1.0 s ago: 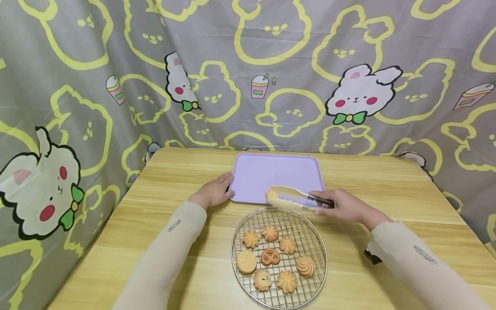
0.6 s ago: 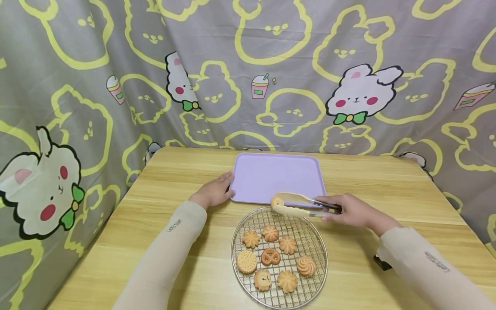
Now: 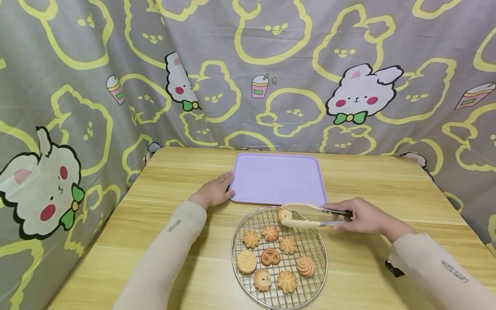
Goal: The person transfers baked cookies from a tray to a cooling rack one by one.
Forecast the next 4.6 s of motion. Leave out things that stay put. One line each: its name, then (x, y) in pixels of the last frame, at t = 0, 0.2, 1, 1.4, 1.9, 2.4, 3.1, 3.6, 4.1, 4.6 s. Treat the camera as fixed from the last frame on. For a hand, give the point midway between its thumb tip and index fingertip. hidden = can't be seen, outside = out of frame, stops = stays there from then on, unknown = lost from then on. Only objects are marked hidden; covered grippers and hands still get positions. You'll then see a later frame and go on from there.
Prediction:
metal tongs with cream tips: (316, 217) (318, 219) (318, 220) (316, 215) (310, 208) (310, 193) (315, 180) (325, 173) (339, 172) (348, 174)
right hand: (330, 220) (331, 222) (330, 222) (325, 216) (319, 209) (317, 196) (321, 181) (330, 176) (340, 177) (351, 179)

